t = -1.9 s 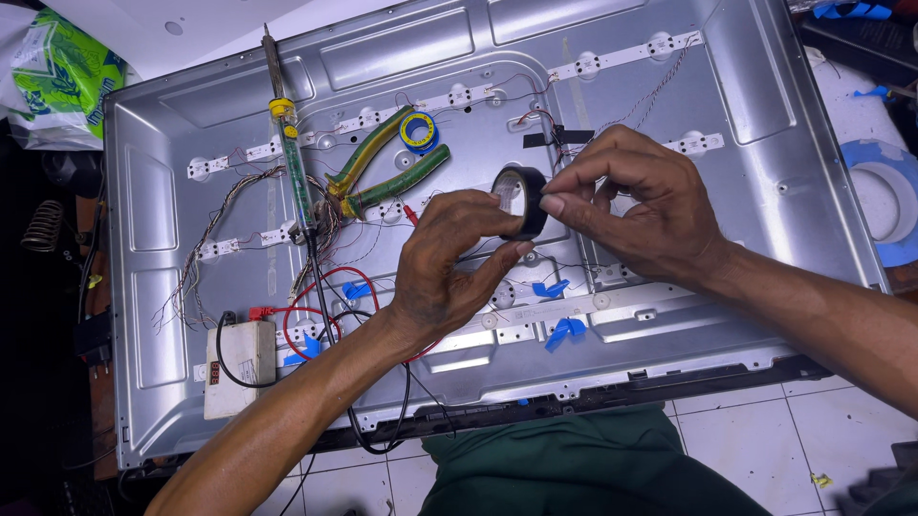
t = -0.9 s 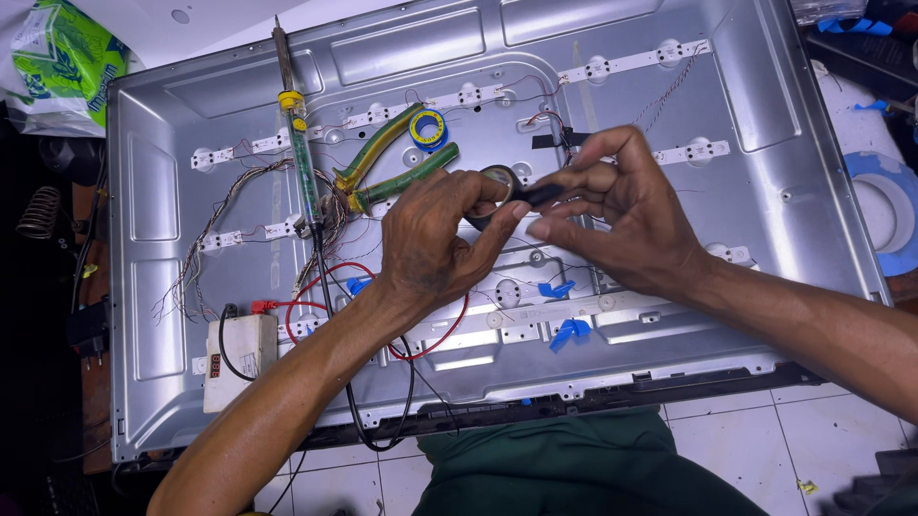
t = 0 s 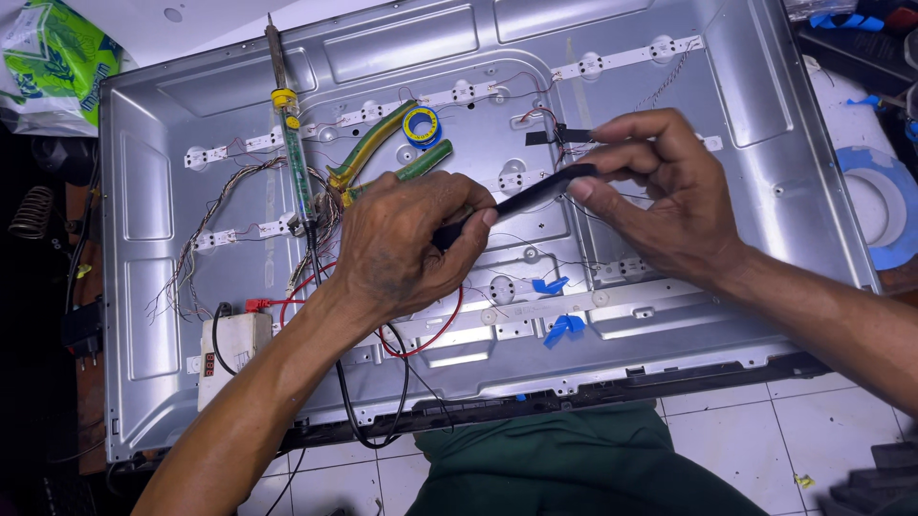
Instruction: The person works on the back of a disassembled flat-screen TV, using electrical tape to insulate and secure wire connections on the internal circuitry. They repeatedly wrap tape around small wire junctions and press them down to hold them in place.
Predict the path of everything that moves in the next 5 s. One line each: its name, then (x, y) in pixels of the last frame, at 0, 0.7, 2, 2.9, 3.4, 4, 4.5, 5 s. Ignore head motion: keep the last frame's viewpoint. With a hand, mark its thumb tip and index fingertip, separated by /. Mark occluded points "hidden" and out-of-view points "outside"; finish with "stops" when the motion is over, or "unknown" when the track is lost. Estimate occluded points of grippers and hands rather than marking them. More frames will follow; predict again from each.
black electrical tape roll: (449, 234) hidden hidden (437, 186) stops
strip of black tape: (542, 189) (588, 145) hidden (641, 124) (635, 137) (652, 122) (646, 80) (622, 104)
left hand: (482, 207)/(485, 214) (581, 139)/(567, 126) (471, 196)/(491, 167) (544, 244)/(565, 184) (550, 248)/(571, 192) (545, 249)/(570, 193) (546, 251)/(571, 194) (539, 259)/(576, 196)
right hand: (577, 188)/(601, 137) (593, 149)/(594, 136) (726, 57)/(746, 75) (638, 220)/(678, 97) (637, 238)/(653, 119) (656, 240)/(679, 108) (609, 240)/(656, 81) (599, 244)/(638, 76)

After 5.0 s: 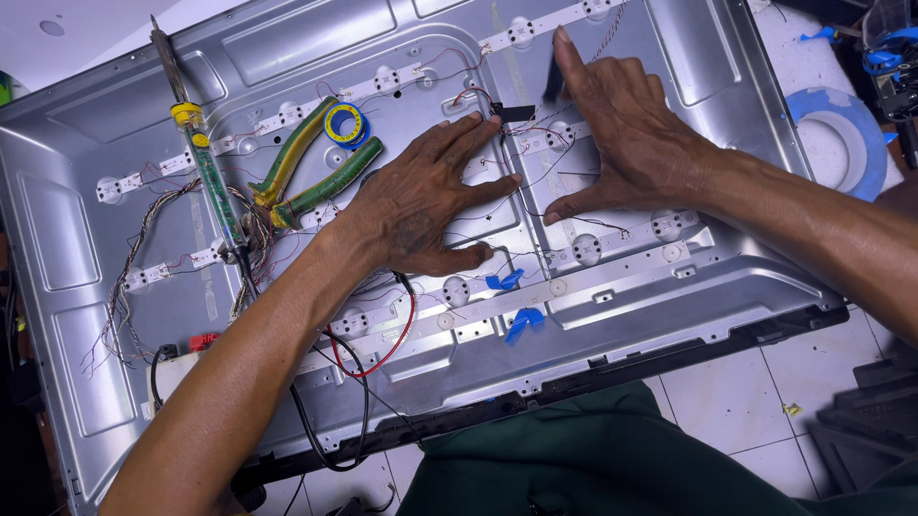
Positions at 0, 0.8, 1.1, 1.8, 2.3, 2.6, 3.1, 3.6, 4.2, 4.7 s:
strip of black tape: (554, 75) (518, 87) (473, 86) (469, 81) (477, 71) (493, 21) (483, 34) (510, 67) (490, 72) (493, 70)
left hand: (488, 255)/(520, 181) (492, 268)/(514, 182) (492, 269)/(513, 180) (486, 267)/(517, 180) (492, 269)/(518, 172) (492, 267)/(518, 172) (488, 273)/(517, 174) (481, 283)/(499, 178) (418, 125)/(446, 96) (432, 82)/(451, 91)
right hand: (553, 228)/(565, 43) (518, 98)/(499, 57) (484, 104)/(458, 55) (495, 112)/(454, 43) (512, 102)/(464, 22) (499, 66)/outside (484, 98)/outside (526, 137)/(492, 19) (499, 131)/(480, 27) (497, 125)/(483, 25)

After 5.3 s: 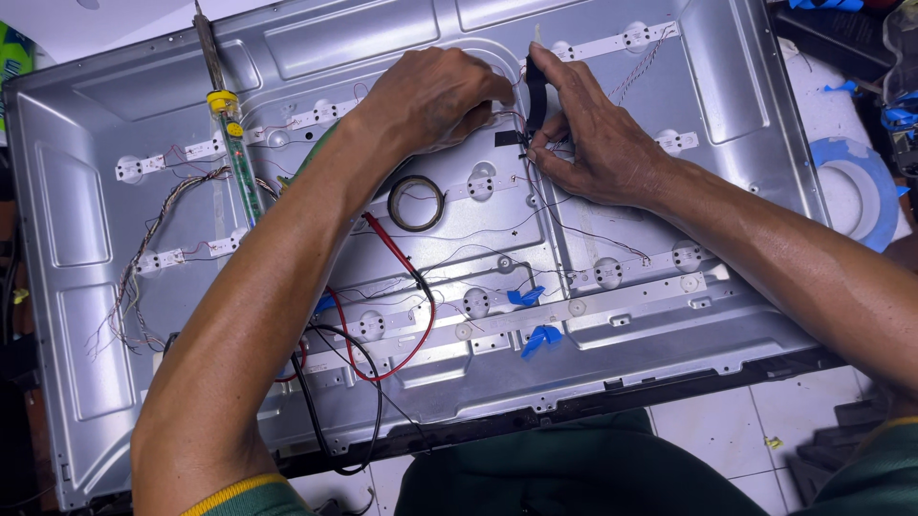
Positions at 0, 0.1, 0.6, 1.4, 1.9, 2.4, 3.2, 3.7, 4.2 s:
strip of black tape: (535, 95) (537, 95) (536, 96) (537, 92) (535, 87) (521, 82) (535, 68) (535, 65) (561, 44)
left hand: (478, 103)/(506, 100) (497, 113)/(502, 110) (472, 129)/(495, 121) (473, 155)/(489, 124) (482, 157)/(486, 132) (483, 166)/(491, 128) (473, 196)/(521, 153) (489, 190)/(514, 143) (488, 202)/(524, 144)
right hand: (534, 148)/(535, 49) (537, 149)/(538, 51) (537, 153)/(539, 50) (543, 158)/(542, 47) (544, 155)/(541, 44) (547, 149)/(530, 49) (542, 146)/(550, 33) (536, 147)/(555, 34) (560, 76)/(563, 19)

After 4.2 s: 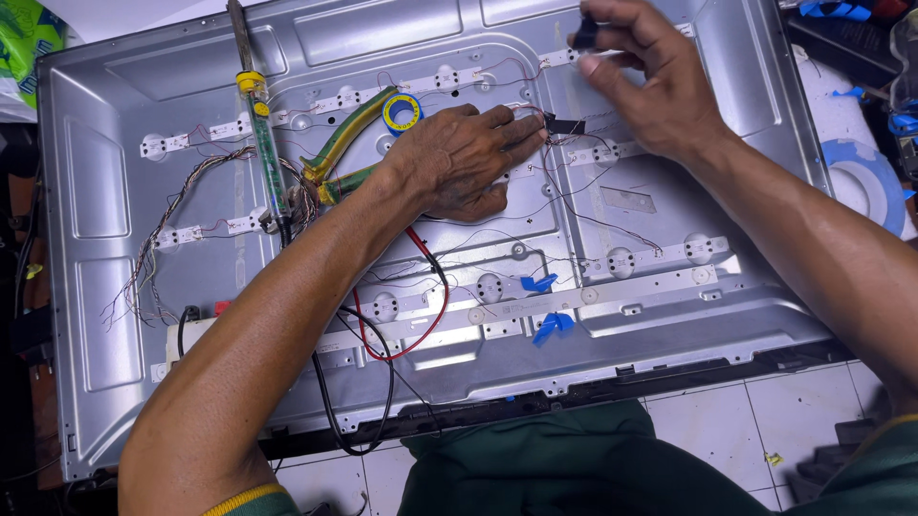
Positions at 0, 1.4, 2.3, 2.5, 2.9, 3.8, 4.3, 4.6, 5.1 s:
strip of black tape: (585, 32) (552, 112) (547, 126) (545, 123) (545, 112) (544, 109) (542, 116) (546, 116) hidden
thin twisted wire pair: (656, 67) (656, 67) (656, 67) (656, 67) (656, 67) (656, 67) (656, 67) (664, 69) (677, 71)
left hand: (504, 189)/(542, 134) (499, 195)/(541, 136) (495, 201)/(535, 137) (495, 203)/(531, 136) (488, 200)/(528, 135) (528, 213)/(547, 116) (547, 197)/(535, 120) (540, 189)/(546, 117) (558, 150)/(588, 126)
right hand: (582, 63)/(588, 8) (555, 134)/(563, 20) (551, 145)/(562, 32) (550, 141)/(558, 34) (553, 144)/(572, 22) (554, 148)/(564, 135) (559, 187)/(554, 163) (614, 143)/(587, 114) (607, 182)/(600, 145)

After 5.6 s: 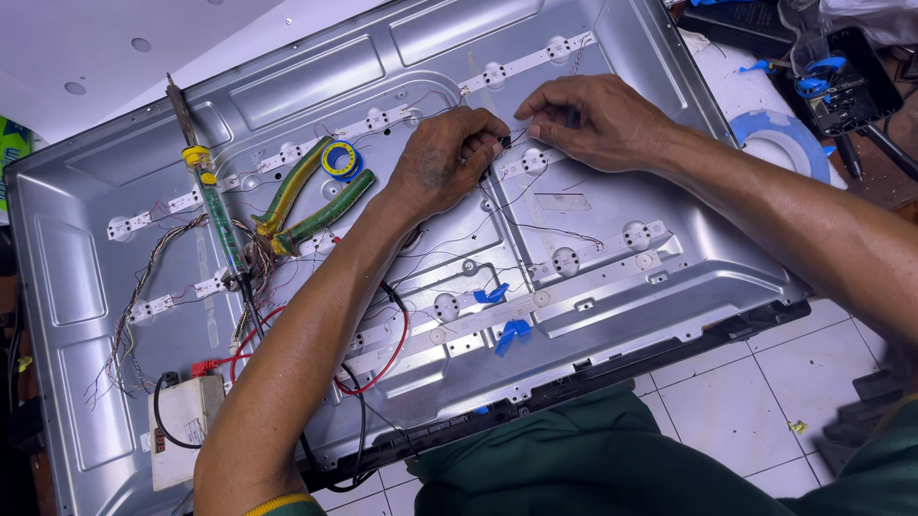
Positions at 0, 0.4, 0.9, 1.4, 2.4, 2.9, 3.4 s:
thin twisted wire pair: (531, 132) (518, 125) (542, 117) (527, 120) (543, 103) (544, 97) (540, 106)
right hand: (532, 131)/(522, 116) (520, 117)/(513, 107) (551, 105)/(540, 95) (538, 120)/(540, 104) (576, 140)/(550, 97) (566, 137)/(563, 71) (547, 118)/(540, 86)

